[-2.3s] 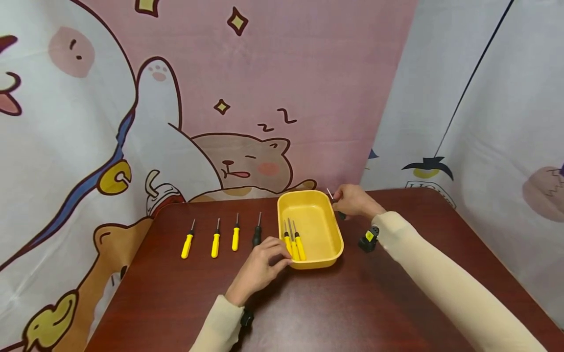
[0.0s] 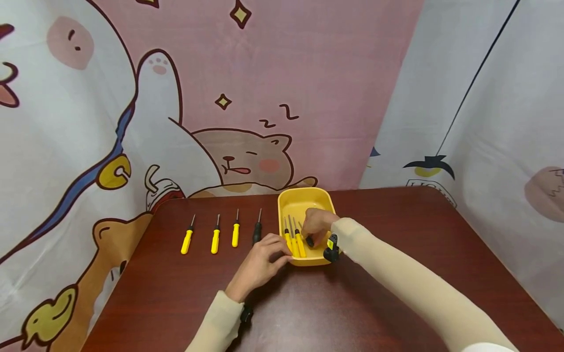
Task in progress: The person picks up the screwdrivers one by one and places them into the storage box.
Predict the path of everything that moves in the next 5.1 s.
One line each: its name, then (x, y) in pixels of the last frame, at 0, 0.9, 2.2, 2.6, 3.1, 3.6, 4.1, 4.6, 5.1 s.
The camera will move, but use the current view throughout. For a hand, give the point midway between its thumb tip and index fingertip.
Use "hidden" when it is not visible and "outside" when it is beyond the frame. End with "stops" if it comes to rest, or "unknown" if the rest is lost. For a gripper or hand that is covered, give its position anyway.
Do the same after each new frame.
left hand: (298, 259) (299, 259) (298, 259) (299, 259) (299, 259) (298, 260) (298, 255) (269, 228) (236, 218)
right hand: (311, 236) (309, 231) (311, 221) (319, 234) (331, 252) (342, 257) stops

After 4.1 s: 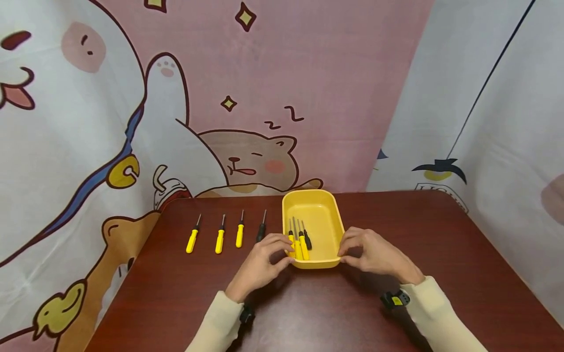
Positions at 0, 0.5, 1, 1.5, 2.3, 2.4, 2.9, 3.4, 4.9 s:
yellow-handled screwdriver: (193, 235) (193, 235) (193, 235) (194, 235) (195, 235) (195, 235) (195, 236) (202, 231) (263, 214)
left hand: (300, 257) (272, 229) (240, 219) (215, 221) (200, 238) (200, 237) (199, 239) (206, 231) (269, 213)

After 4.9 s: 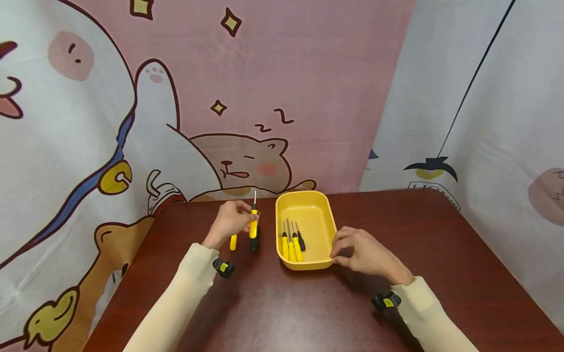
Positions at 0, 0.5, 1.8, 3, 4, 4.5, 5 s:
yellow-handled screwdriver: (254, 216) (282, 219) (308, 240) stops
left hand: (261, 215) (289, 218) (315, 235) (313, 236) (286, 206) (257, 210) (231, 226)

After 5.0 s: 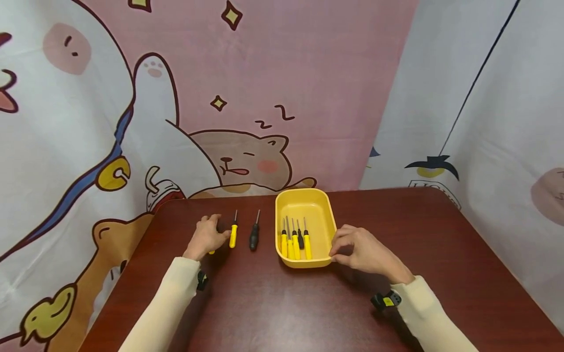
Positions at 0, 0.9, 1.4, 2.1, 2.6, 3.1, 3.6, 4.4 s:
yellow-handled screwdriver: (211, 250) (213, 235) (213, 234) (224, 227) (240, 222) (255, 214) (282, 213) (311, 226)
left hand: (231, 223) (220, 240) (217, 240) (229, 227) (246, 221) (262, 215) (288, 213) (316, 231)

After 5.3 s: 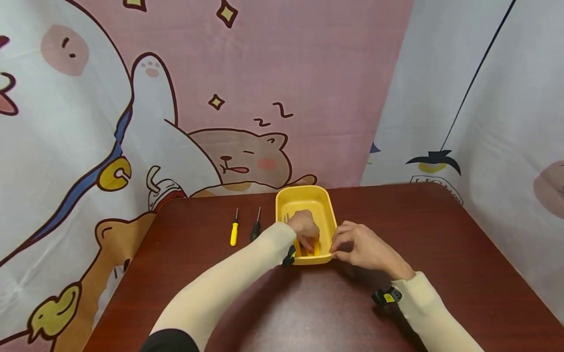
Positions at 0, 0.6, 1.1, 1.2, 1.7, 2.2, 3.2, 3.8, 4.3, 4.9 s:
left hand: (322, 237) (319, 233) (320, 228) (321, 225) (317, 214) (290, 206) (246, 222) (242, 228) stops

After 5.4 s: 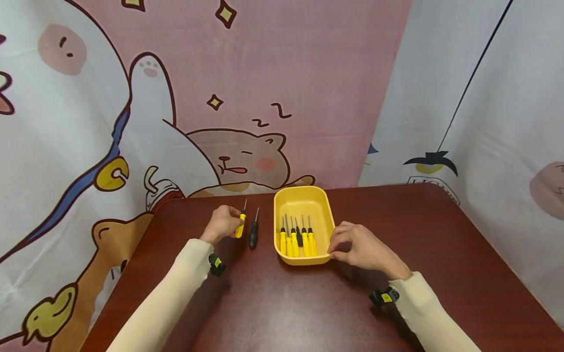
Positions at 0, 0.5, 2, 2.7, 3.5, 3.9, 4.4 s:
yellow-handled screwdriver: (241, 219) (254, 213) (309, 225) (317, 234) (320, 239) (321, 238) (325, 235)
left hand: (248, 219) (260, 213) (315, 227) (324, 230) (326, 237) (326, 230) (318, 215)

